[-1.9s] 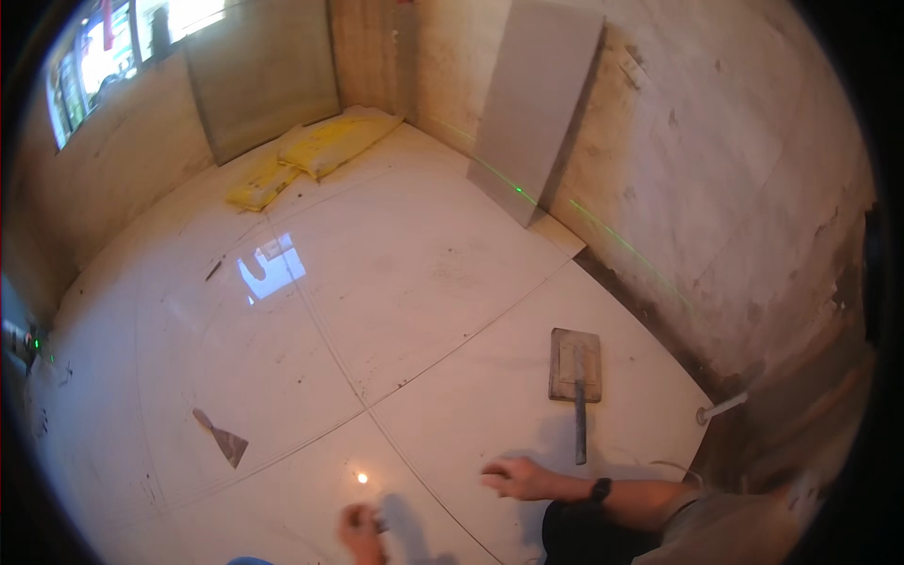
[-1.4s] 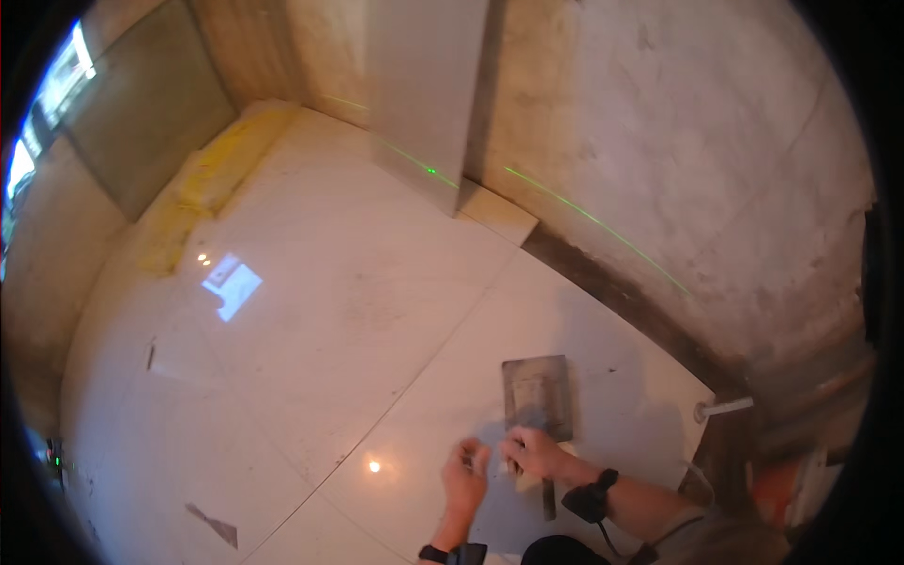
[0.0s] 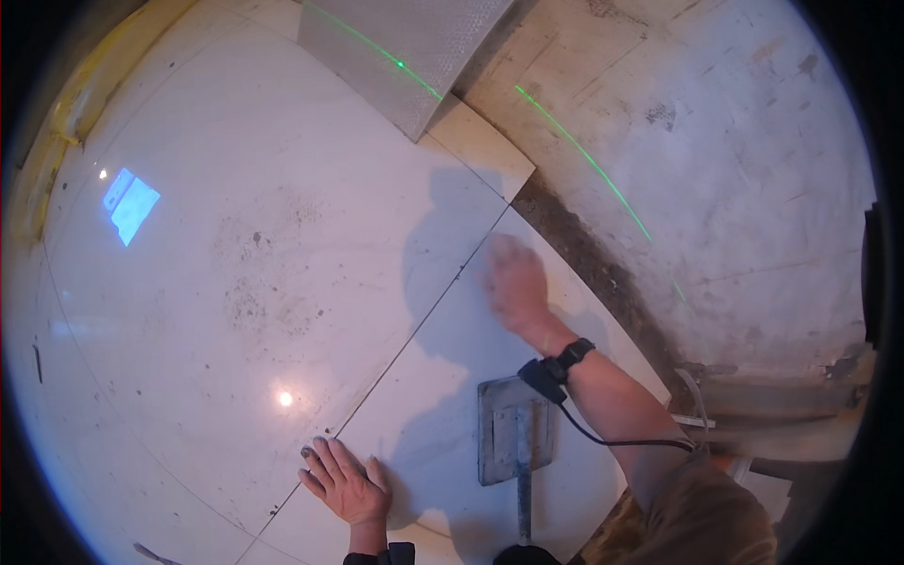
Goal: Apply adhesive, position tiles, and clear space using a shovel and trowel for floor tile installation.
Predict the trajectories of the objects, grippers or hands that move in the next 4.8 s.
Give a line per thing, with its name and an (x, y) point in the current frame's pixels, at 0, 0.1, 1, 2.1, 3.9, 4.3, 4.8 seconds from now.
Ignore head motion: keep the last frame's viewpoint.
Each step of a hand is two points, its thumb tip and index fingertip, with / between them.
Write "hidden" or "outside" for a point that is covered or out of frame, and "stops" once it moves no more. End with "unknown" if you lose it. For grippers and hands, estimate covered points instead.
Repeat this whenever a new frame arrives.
rectangular rubber tile beater with handle: (517, 432) (517, 432) (554, 368) (526, 345) (466, 458) (445, 453) (429, 475)
left hand: (370, 464)/(327, 443) (370, 464)/(326, 442) (365, 461)/(324, 439) (362, 465)/(323, 444) (330, 502)/(294, 488) (314, 513)/(269, 511) (322, 524)/(272, 516)
right hand: (483, 271)/(492, 248) (464, 290)/(472, 259) (531, 418)/(510, 440) (533, 392)/(521, 416) (510, 488)/(512, 490) (484, 481)/(493, 479) (475, 494)/(483, 491)

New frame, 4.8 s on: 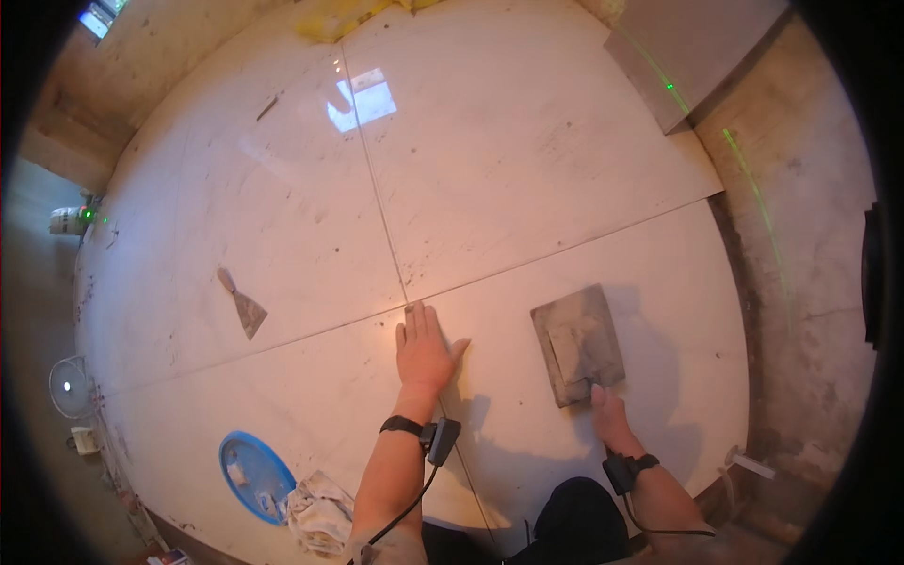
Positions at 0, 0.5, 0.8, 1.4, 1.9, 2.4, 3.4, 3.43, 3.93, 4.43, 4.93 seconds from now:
rectangular rubber tile beater with handle: (579, 347) (588, 334) (580, 337) (594, 349) (598, 348) (588, 348) (631, 345) (629, 345) (628, 405) (602, 456) (603, 459)
left hand: (465, 338)/(427, 305) (458, 337)/(421, 302) (477, 321)/(439, 288) (447, 318)/(407, 293) (441, 329)/(406, 304) (452, 334)/(420, 305) (494, 433)/(466, 411) (492, 432)/(464, 410) (498, 475)/(483, 449) (509, 560)/(492, 522) (512, 562)/(507, 540)
right hand: (599, 389)/(600, 399) (600, 384)/(599, 394) (598, 376)/(597, 389) (607, 388)/(607, 399) (612, 389)/(612, 401) (610, 395)/(608, 406) (634, 383)/(628, 387) (631, 382)/(626, 385) (641, 428)/(637, 447) (617, 489)/(615, 481) (613, 494)/(613, 487)

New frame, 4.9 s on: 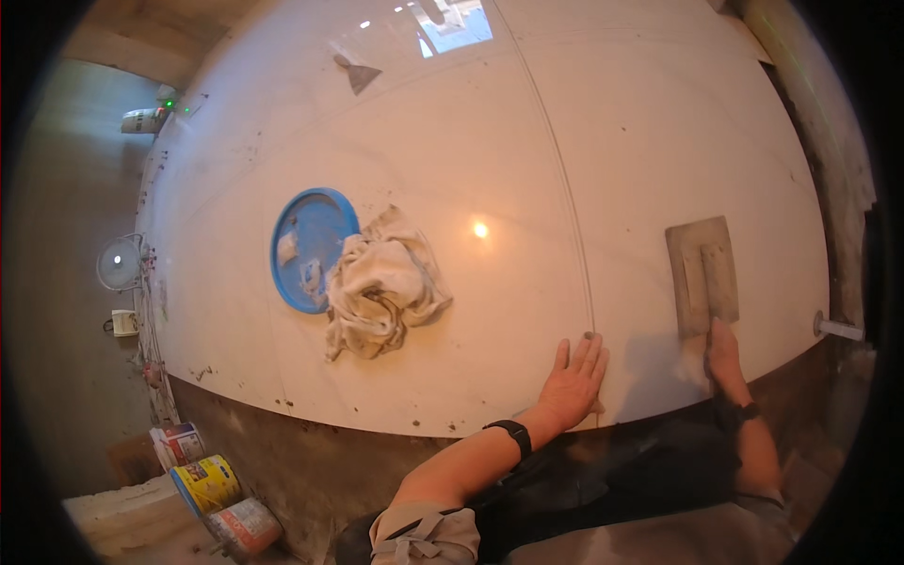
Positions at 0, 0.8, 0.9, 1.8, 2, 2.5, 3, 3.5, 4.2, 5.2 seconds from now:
rectangular rubber tile beater with handle: (703, 278) (711, 274) (715, 278) (706, 281) (699, 278) (707, 282) (694, 276) (696, 281) (690, 279) (709, 334)
left hand: (602, 401)/(604, 353) (315, 293)/(310, 287) (313, 289)/(309, 283) (302, 285)/(300, 283) (301, 286)/(295, 282) (308, 292)/(308, 292) (278, 293)/(276, 291) (562, 374)/(567, 367) (572, 398)/(580, 396) (572, 352)/(611, 309)
right hand: (715, 324)/(711, 327) (715, 309)/(716, 321) (713, 313)/(718, 316) (704, 318)/(697, 358) (698, 326)/(691, 349) (706, 321)/(703, 343) (697, 316)/(693, 350) (685, 329)/(686, 355) (677, 329)/(677, 346) (691, 379)/(677, 392)

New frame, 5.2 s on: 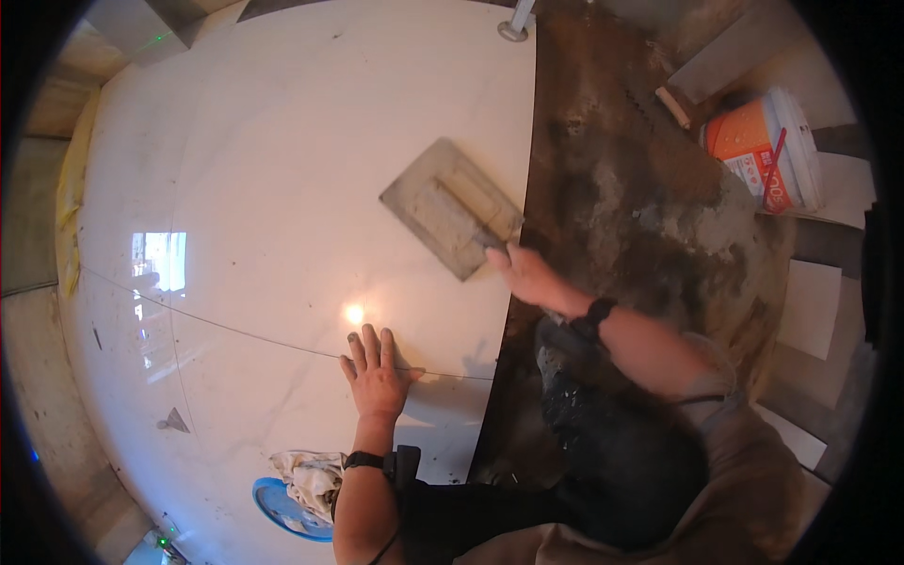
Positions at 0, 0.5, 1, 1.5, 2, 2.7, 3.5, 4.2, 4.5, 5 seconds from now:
rectangular rubber tile beater with handle: (452, 210) (437, 188) (430, 194) (413, 224) (416, 224) (426, 230) (553, 367) (557, 358) (579, 366) (553, 345)
right hand: (490, 252)/(507, 261) (474, 234)/(491, 245) (472, 245)/(483, 257) (465, 277)/(479, 283) (475, 291)/(490, 291) (481, 284)/(492, 285) (604, 396)/(621, 394) (611, 389)/(630, 389) (622, 400)/(639, 404) (609, 368)/(626, 369)

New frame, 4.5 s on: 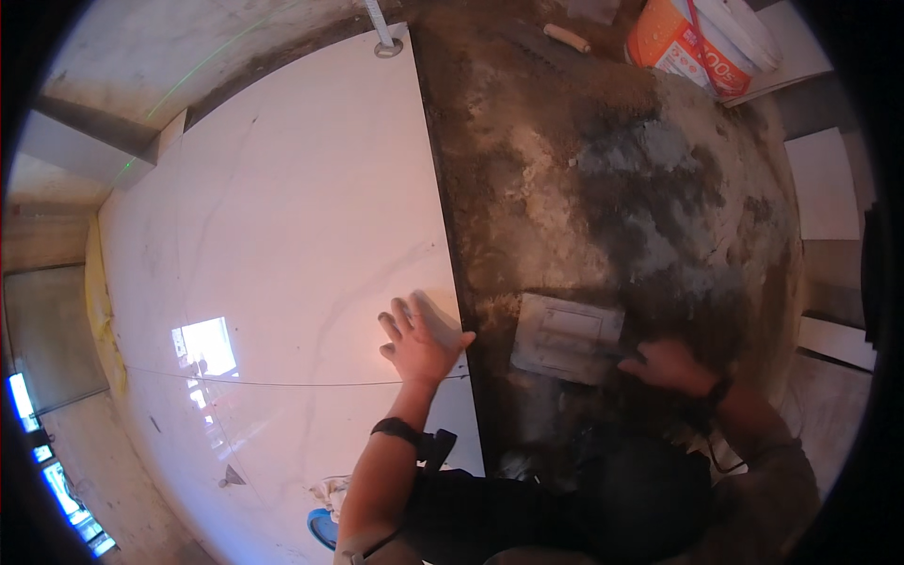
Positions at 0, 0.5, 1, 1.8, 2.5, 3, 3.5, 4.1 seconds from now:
rectangular rubber tile beater with handle: (568, 340) (524, 326) (521, 302) (513, 253) (523, 208) (509, 177) (498, 124) (485, 175)
left hand: (459, 340)/(412, 297) (380, 392)/(342, 339) (370, 387)/(341, 343) (369, 385)/(336, 341) (369, 371)/(326, 317) stops
right hand: (624, 364)/(649, 363) (591, 335)/(616, 330) (583, 312)/(613, 308) (569, 284)/(593, 288) (581, 236)/(599, 247) (548, 247)/(562, 242) (490, 194)/(499, 196) (484, 258)/(493, 253)

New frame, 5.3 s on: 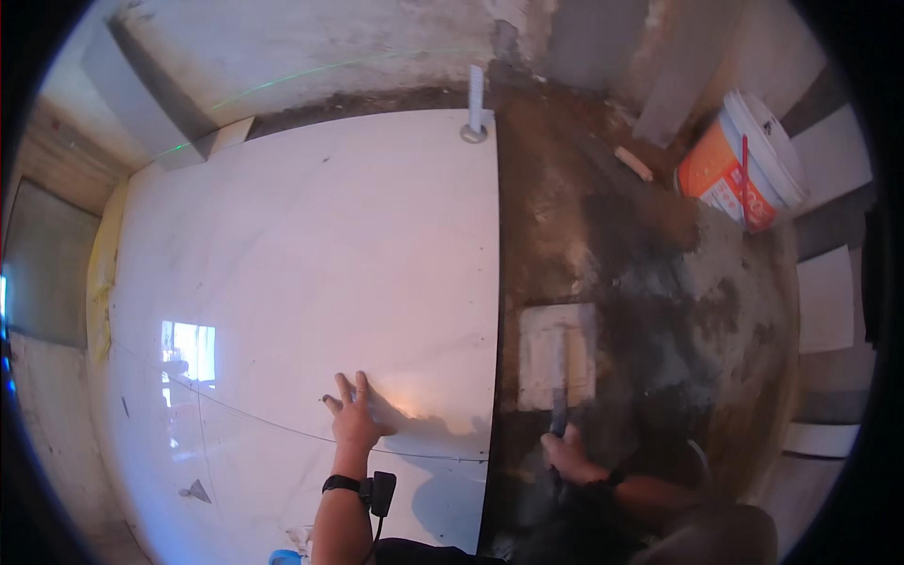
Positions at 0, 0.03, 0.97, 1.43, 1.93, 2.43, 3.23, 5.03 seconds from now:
rectangular rubber tile beater with handle: (557, 359) (561, 351) (424, 297) (443, 255) (430, 252) (362, 204) (323, 227) (366, 225)
left hand: (385, 435)/(357, 376) (386, 436)/(357, 377) (377, 446)/(336, 414) (380, 450)/(337, 417) (335, 381)/(286, 392) (329, 380)/(282, 397) (327, 379)/(280, 395) (323, 379)/(346, 366)
right hand: (538, 432)/(545, 432) (543, 426)/(550, 428) (467, 338)/(478, 364) (518, 314)/(528, 337) (469, 281)/(481, 304) (402, 232)/(414, 256) (360, 255)/(379, 277) (414, 244)/(432, 236)

